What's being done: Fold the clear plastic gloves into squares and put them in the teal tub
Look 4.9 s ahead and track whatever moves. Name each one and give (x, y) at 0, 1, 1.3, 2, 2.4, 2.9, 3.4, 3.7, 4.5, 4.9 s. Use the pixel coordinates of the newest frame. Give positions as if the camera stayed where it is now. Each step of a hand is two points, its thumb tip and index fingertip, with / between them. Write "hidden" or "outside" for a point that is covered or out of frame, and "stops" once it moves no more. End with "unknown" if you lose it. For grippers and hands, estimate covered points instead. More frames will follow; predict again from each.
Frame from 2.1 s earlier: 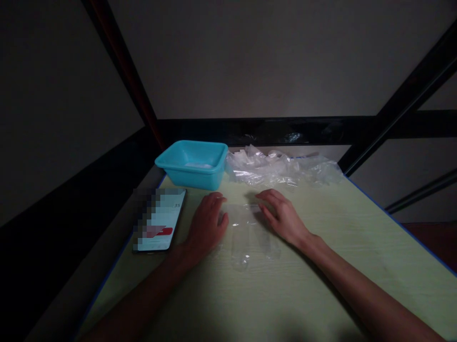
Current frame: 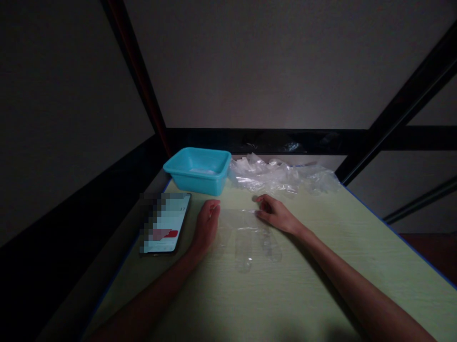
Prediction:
clear plastic glove: (245, 236) (249, 237) (254, 230) (252, 235) (250, 234) (255, 223) (255, 220) (257, 225) (256, 237) (256, 240)
left hand: (217, 205)/(220, 204) (225, 219)/(231, 206) (225, 219)/(231, 205) (225, 221)/(228, 217) (233, 202)/(233, 192) (240, 212)/(238, 208) (241, 213)/(240, 212) (239, 216)/(239, 215) (233, 230)/(236, 230) (234, 236)/(232, 237)
right hand: (259, 213)/(255, 204) (266, 213)/(258, 205) (265, 204)/(256, 197) (247, 205)/(234, 197) (264, 237)/(253, 230) (258, 273)/(243, 247) (244, 277)/(237, 234) (244, 273)/(235, 232) (268, 292)/(254, 249) (277, 317)/(259, 262)

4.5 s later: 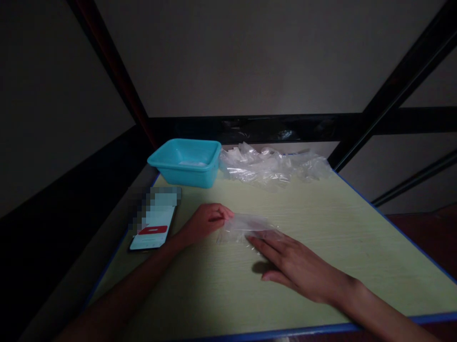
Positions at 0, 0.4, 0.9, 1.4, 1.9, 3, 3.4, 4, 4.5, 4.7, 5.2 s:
clear plastic glove: (246, 228) (247, 231) (248, 233) (259, 237) (252, 237) (235, 232) (218, 233) (246, 240) (250, 230) stops
left hand: (224, 222)/(227, 223) (225, 229)/(223, 230) (215, 229)/(222, 238) (245, 236)/(255, 227) (219, 247)/(234, 239) (225, 234)/(228, 239) (210, 245)/(215, 253) (210, 247)/(214, 256) (232, 229)/(232, 235) (238, 226)/(238, 230) (238, 224)/(240, 223)
right hand: (259, 281)/(246, 240) (267, 305)/(250, 253) (280, 305)/(261, 255) (297, 258)/(286, 254) (283, 245)/(279, 248) (242, 245)/(241, 248) (223, 241)/(226, 244) (234, 229)/(229, 231) (239, 199)/(237, 199) (237, 194)/(235, 194) (244, 188)/(239, 187)

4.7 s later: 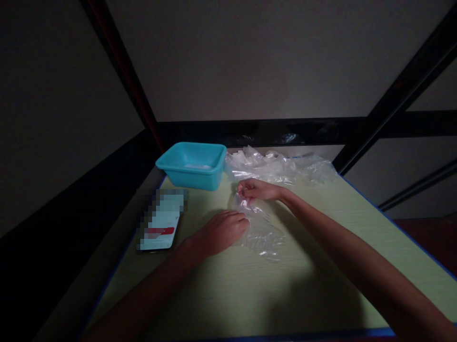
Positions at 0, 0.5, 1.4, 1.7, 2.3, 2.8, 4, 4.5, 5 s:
left hand: (243, 229)/(243, 233) (244, 226)/(246, 226) (246, 230)/(253, 223) (245, 230)/(253, 224) (236, 208)/(243, 195) (235, 205)/(237, 201) (235, 219)/(236, 224) (233, 227)/(237, 232) (234, 228)/(238, 233)
right hand: (243, 197)/(240, 197) (249, 191)/(245, 191) (276, 225)/(281, 221) (280, 223)/(277, 224) (281, 222)/(279, 225) (280, 222)/(279, 226) (281, 224)/(277, 230) (288, 230)/(282, 230) (259, 250)/(264, 257)

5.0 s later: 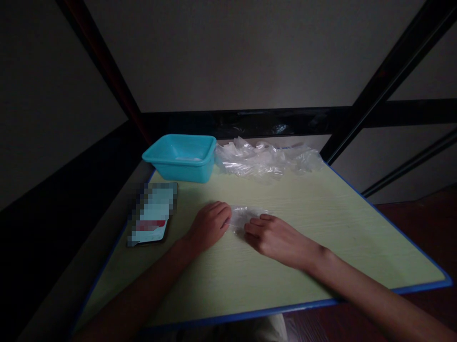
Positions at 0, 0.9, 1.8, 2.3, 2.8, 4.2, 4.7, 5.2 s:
clear plastic glove: (241, 219) (250, 221) (231, 222) (230, 221) (243, 222) stops
left hand: (225, 217)/(229, 222) (227, 217)/(230, 223) (222, 246)/(232, 217) (221, 257)/(235, 227) (222, 261)/(234, 227) (223, 243)/(231, 218) stops
right hand: (249, 236)/(254, 242) (269, 234)/(277, 242) (230, 255)/(230, 209) (226, 253)/(228, 212) (253, 247)/(255, 213) (272, 210)/(273, 212) (275, 212)/(268, 214) (272, 220)/(258, 207)

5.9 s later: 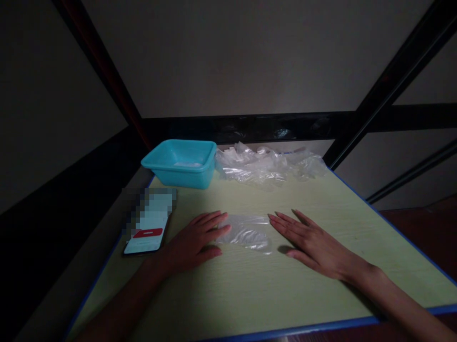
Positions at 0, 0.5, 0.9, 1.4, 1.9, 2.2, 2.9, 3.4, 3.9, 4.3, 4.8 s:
clear plastic glove: (246, 233) (245, 234) (245, 233) (244, 233) (245, 218) (241, 210) (236, 211) (237, 212) (240, 212) (236, 206) (235, 206)
left hand: (223, 252)/(232, 229) (219, 226)/(220, 208) (223, 224)/(224, 216) (229, 219)/(236, 195) (212, 181)/(230, 195) (232, 200)/(233, 203) (234, 207)/(232, 209) (230, 208)/(232, 208) (225, 209)/(233, 212) (232, 211)/(235, 199) (234, 213)/(225, 185)
right hand: (284, 254)/(270, 222) (284, 245)/(269, 222) (286, 234)/(273, 220) (236, 230)/(232, 225) (241, 206)/(241, 210) (241, 196)/(242, 200) (245, 212)/(245, 206) (247, 209)/(246, 207) (252, 201)/(247, 202) (244, 209)/(241, 193) (239, 209)/(244, 207)

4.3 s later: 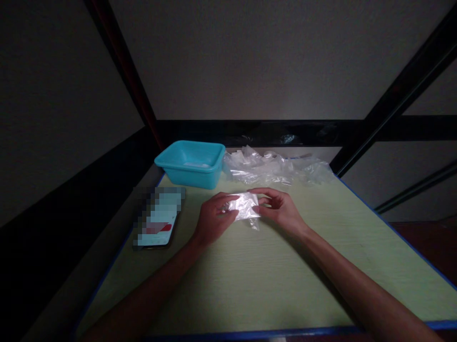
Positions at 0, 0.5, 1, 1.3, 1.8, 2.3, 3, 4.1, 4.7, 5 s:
clear plastic glove: (244, 206) (243, 206) (243, 215) (248, 220) (245, 207) (243, 206) (243, 204) stops
left hand: (240, 211)/(243, 200) (241, 213)/(233, 186) (241, 206)/(236, 216) (246, 213)/(244, 217) (245, 214)/(243, 211) (244, 212)/(242, 210) (241, 212)/(232, 185) (241, 213)/(241, 195) (239, 211)/(237, 192) (241, 212)/(233, 188)
right hand: (252, 210)/(248, 194) (247, 209)/(252, 208) (246, 209)/(251, 211) (250, 202)/(253, 211) (251, 208)/(248, 184) (251, 213)/(243, 199) (251, 211)/(246, 195) (251, 211)/(246, 188) (251, 204)/(247, 203) (252, 203)/(249, 201)

